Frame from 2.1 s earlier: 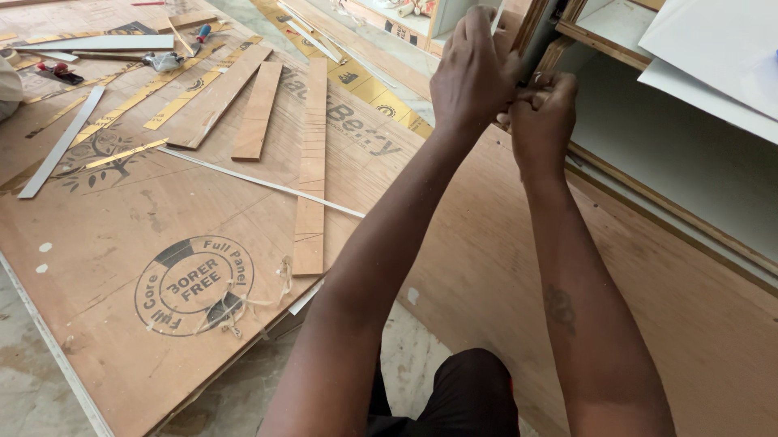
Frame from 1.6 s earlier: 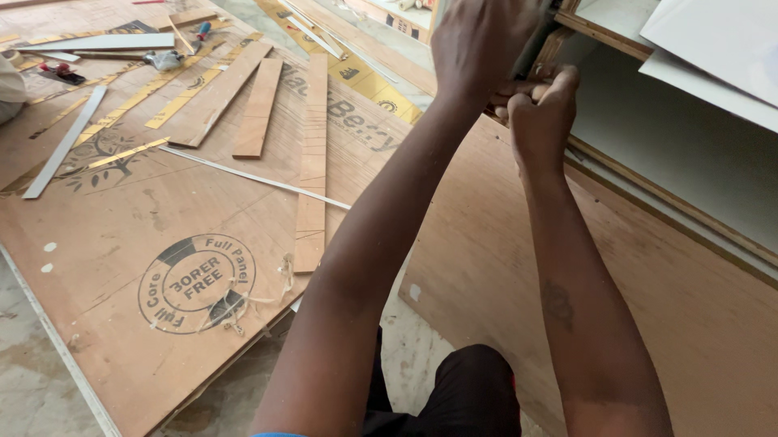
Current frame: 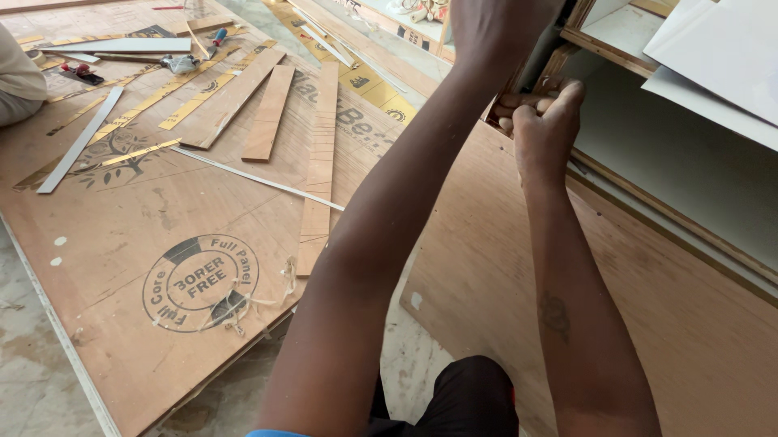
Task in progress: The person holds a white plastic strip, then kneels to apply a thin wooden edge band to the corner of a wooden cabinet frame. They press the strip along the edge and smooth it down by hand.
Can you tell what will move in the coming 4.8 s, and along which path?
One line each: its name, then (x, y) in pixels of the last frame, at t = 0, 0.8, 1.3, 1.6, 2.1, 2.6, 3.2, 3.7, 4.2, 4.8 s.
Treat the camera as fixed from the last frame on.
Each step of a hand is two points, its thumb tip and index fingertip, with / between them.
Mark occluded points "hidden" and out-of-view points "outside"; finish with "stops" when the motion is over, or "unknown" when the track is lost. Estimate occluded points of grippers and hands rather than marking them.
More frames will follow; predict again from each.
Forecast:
thin white edge strip with gold backing: (272, 183) (272, 183) (272, 183) (272, 183) (272, 183) (272, 183) (272, 183) (272, 183) (272, 183) (291, 178)
left hand: outside/(522, 10) (498, 101)/(475, 84) (492, 111)/(479, 85) (504, 101)/(477, 98) (496, 116)/(474, 103) (455, 103)/(457, 104) (499, 113)/(480, 104) (497, 111)/(498, 97) (433, 122)/(424, 124) (389, 225)/(392, 218)
right hand: (527, 108)/(553, 79) (532, 106)/(554, 79) (532, 108)/(552, 72) (534, 118)/(554, 79) (536, 134)/(546, 116) (536, 118)/(552, 80) (538, 135)/(570, 84) (528, 119)/(515, 107) (524, 114)/(524, 114) (519, 122)/(531, 93)

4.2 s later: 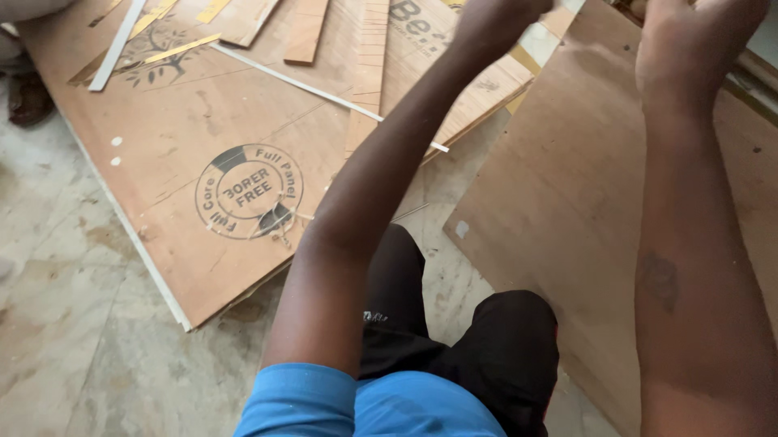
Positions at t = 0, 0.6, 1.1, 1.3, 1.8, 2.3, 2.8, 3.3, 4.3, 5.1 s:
thin white edge strip with gold backing: (326, 96) (336, 82) (322, 90) (307, 65) (384, 76) (416, 92) (475, 100) (407, 83) (474, 115) (497, 73)
left hand: (529, 3)/(514, 6) (444, 139)/(448, 132) (430, 155)/(430, 155) (438, 96)/(440, 94) outside outside (556, 47)/(547, 55) (309, 132)/(303, 137) (257, 53)/(248, 51) outside
right hand: outside (676, 0)/outside outside outside outside outside outside outside outside outside

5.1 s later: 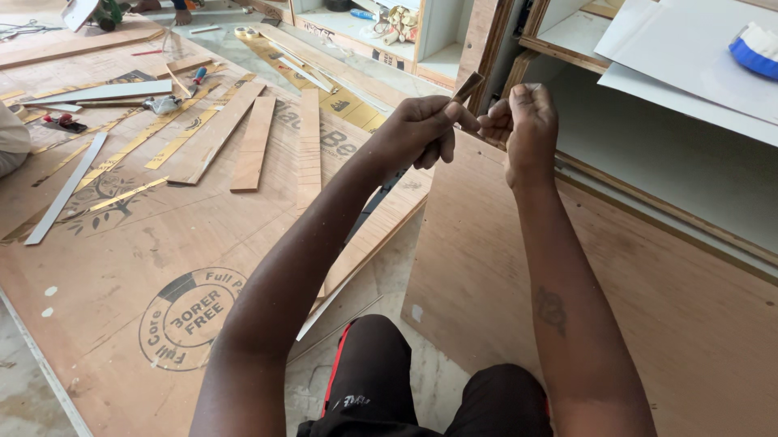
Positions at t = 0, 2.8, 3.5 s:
thin white edge strip with gold backing: (377, 200) (538, 245) (554, 134)
left hand: (456, 106)/(473, 127) (640, 171)/(663, 146) (552, 150)/(551, 158)
right hand: (522, 85)/(510, 95) (516, 161)/(523, 161) (580, 195)/(587, 211)

